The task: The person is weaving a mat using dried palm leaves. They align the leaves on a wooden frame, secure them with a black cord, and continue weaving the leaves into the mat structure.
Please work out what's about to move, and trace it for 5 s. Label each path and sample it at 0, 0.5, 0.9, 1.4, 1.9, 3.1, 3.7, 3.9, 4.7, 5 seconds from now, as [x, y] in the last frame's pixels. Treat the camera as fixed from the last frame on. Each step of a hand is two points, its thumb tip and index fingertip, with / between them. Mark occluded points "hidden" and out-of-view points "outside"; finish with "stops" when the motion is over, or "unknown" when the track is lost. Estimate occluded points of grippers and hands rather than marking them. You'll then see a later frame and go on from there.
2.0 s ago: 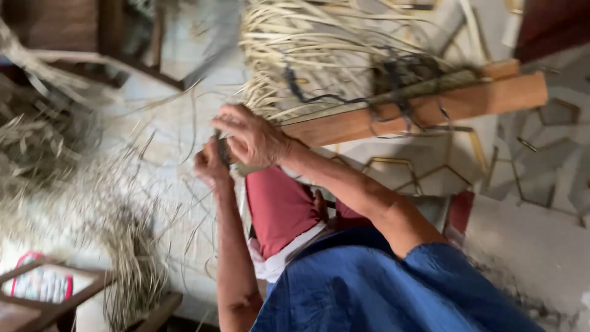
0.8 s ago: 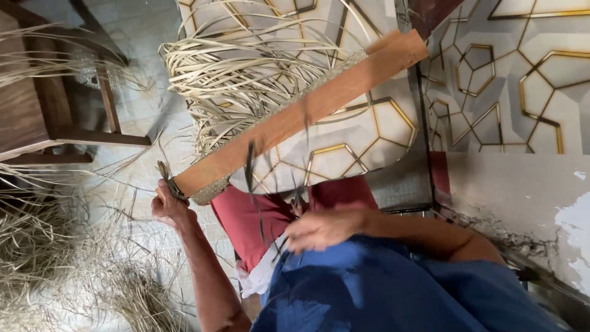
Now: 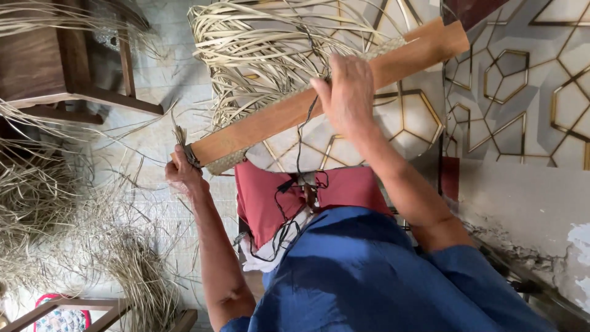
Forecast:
woven palm mat on wooden slats: [313, 98] [313, 95] [311, 94] [314, 84] [310, 88] [306, 93] [322, 103] [327, 102] [329, 89] [330, 89]
black cord: [293, 198] [282, 209] [321, 195] stops
left hand: [177, 148]/[183, 165] [174, 148]/[180, 165] [172, 146]/[179, 164] [170, 146]/[177, 164] [229, 109]/[208, 88] [334, 105]/[326, 72] [372, 119]/[386, 71] [379, 111]/[396, 75] [379, 105]/[365, 64] [376, 109]/[361, 64]
right hand: [311, 75]/[330, 61] [296, 263]/[292, 254] [452, 35]/[462, 42] [419, 31]/[443, 11] [415, 37]/[435, 17] [421, 40]/[426, 29] [443, 75]/[472, 39] [446, 78]/[477, 41] [445, 38]/[468, 41] [448, 39]/[445, 38]

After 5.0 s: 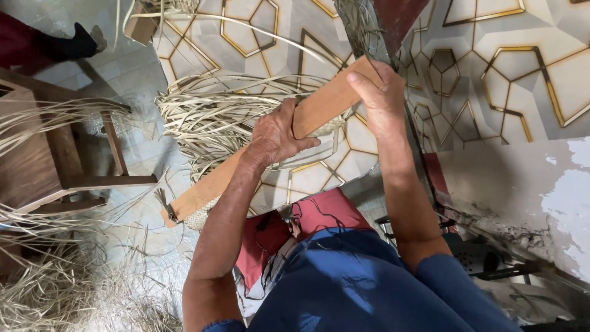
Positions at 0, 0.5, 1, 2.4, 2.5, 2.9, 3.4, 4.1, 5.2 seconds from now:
woven palm mat on wooden slats: [271, 138] [270, 140] [272, 144] [274, 165] [272, 163] [269, 158] [268, 151] [270, 152] [278, 166]
left hand: [318, 143]/[295, 109] [279, 129]/[280, 122] [272, 138]/[273, 120] [298, 178]/[296, 143] [302, 170]/[290, 132] [310, 122]/[295, 140] [314, 109]/[302, 118] [322, 118]/[308, 116] [337, 159]/[323, 143]
right hand: [351, 76]/[351, 74] [356, 76]/[362, 76] [363, 75]/[368, 78] [376, 107]/[378, 82] [374, 100]/[371, 76] [349, 83]/[363, 98] [341, 111]/[353, 94] [350, 124]/[358, 101] [385, 105]/[378, 114]

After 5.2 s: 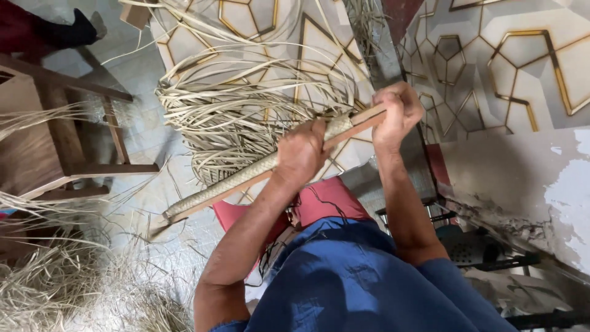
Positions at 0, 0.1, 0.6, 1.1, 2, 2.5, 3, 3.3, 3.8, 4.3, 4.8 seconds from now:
woven palm mat on wooden slats: [277, 155] [278, 158] [250, 149] [240, 154] [174, 120] [216, 82] [227, 85] [238, 82] [268, 109] [298, 132] [297, 134]
black cord: [297, 214] [297, 214] [297, 214] [297, 214] [297, 214] [297, 214] [297, 214] [297, 214] [297, 214] [246, 239] [265, 250]
left hand: [337, 148]/[322, 131] [327, 156]/[323, 137] [320, 139]/[319, 127] [255, 162]/[264, 171] [241, 161]/[232, 143] [232, 97]/[218, 103] [239, 119]/[262, 111] [266, 108]/[266, 120] [319, 160]/[309, 154] [253, 209]/[252, 214] [256, 212]/[256, 215]
right hand: [385, 92]/[378, 102] [388, 98]/[379, 107] [387, 135]/[379, 121] [369, 152]/[361, 131] [333, 195]/[330, 190] [329, 171]/[325, 163] [306, 178]/[316, 181] [307, 176]/[312, 173] [318, 167]/[317, 168] [330, 170]/[323, 166] [332, 170]/[331, 171]

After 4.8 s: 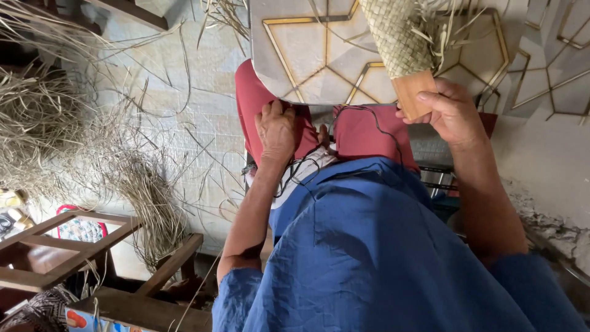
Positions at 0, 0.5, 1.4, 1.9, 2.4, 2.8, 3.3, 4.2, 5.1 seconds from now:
woven palm mat on wooden slats: [398, 30] [403, 38] [402, 46] [403, 35] [395, 9] outside outside outside outside
black cord: [300, 161] [278, 177] [290, 161] [137, 170] [223, 70] [321, 42] [343, 54] [201, 111] [328, 119]
left hand: [290, 116]/[289, 119] [195, 121]/[197, 130] [270, 160]/[270, 163] [117, 125]/[128, 124] [39, 33]/outside [276, 56]/[283, 59] [314, 78]/[310, 51] [186, 107]/[177, 112] [382, 107]/[385, 84]
right hand: [418, 97]/[417, 96] [422, 93]/[410, 91] [415, 97]/[409, 86] [419, 97]/[410, 89] [420, 93]/[409, 88] [416, 94]/[418, 89] [412, 99]/[414, 96] [415, 95]/[415, 90] [398, 103]/[396, 106]

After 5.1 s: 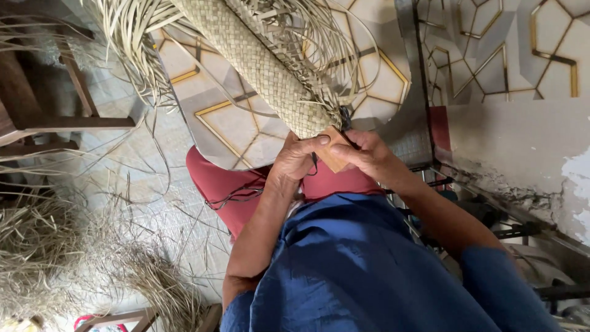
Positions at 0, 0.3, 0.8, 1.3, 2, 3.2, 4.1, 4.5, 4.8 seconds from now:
woven palm mat on wooden slats: [249, 51] [252, 51] [257, 40] [249, 19] [229, 9] [226, 31] [231, 35] [223, 33] [228, 38]
black cord: [263, 187] [263, 188] [356, 115] [320, 161] [340, 116] [293, 123] [340, 111] [338, 102] [341, 106]
left hand: [326, 146]/[322, 125] [334, 135]/[327, 116] [346, 121]/[342, 119] [370, 94]/[358, 113] [341, 107]/[330, 117] [350, 129]/[329, 136] [341, 112]/[332, 124] [343, 113]/[328, 120] [350, 113]/[334, 123]
right hand: [325, 148]/[328, 149] [352, 118]/[355, 118] [417, 78]/[429, 65] [297, 207]/[303, 204] [364, 104]/[370, 112] [318, 113]/[324, 120] [357, 120]/[356, 114] [350, 116]/[344, 111] [328, 132]/[329, 130]

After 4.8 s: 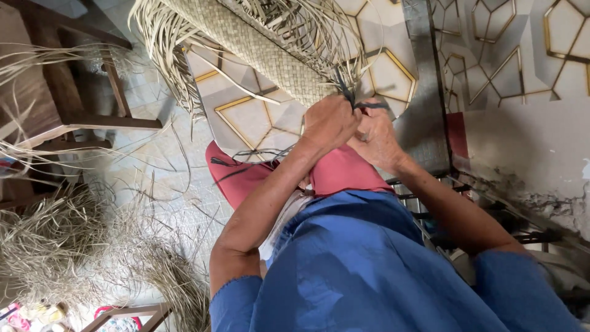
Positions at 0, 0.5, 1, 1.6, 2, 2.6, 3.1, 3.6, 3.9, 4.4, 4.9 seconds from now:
woven palm mat on wooden slats: [247, 41] [242, 42] [249, 49] [244, 44] [241, 37] [237, 33] [236, 34] [232, 32] [232, 31] [238, 37] [252, 49]
black cord: [350, 103] [341, 124] [333, 128] [349, 125] [347, 118] [351, 112] [349, 110] [348, 110] [347, 107] [339, 114] [342, 120]
left hand: [358, 110]/[344, 120] [340, 128]/[334, 139] [256, 112]/[240, 98] [339, 116]/[337, 118] [340, 123]/[339, 119] [340, 129]/[348, 117] [328, 124]/[345, 115] [337, 129]/[345, 117] [338, 122]/[340, 115] [336, 124]/[337, 125] [341, 135]/[340, 126]
right hand: [338, 128]/[339, 126] [348, 107]/[350, 108] [349, 105]/[351, 106] [348, 105]/[351, 106] [348, 104]/[351, 104] [415, 61]/[405, 62] [425, 72]/[423, 55] [362, 100]/[358, 101] [340, 138]/[338, 140] [346, 128]/[348, 127] [344, 107]/[346, 102]

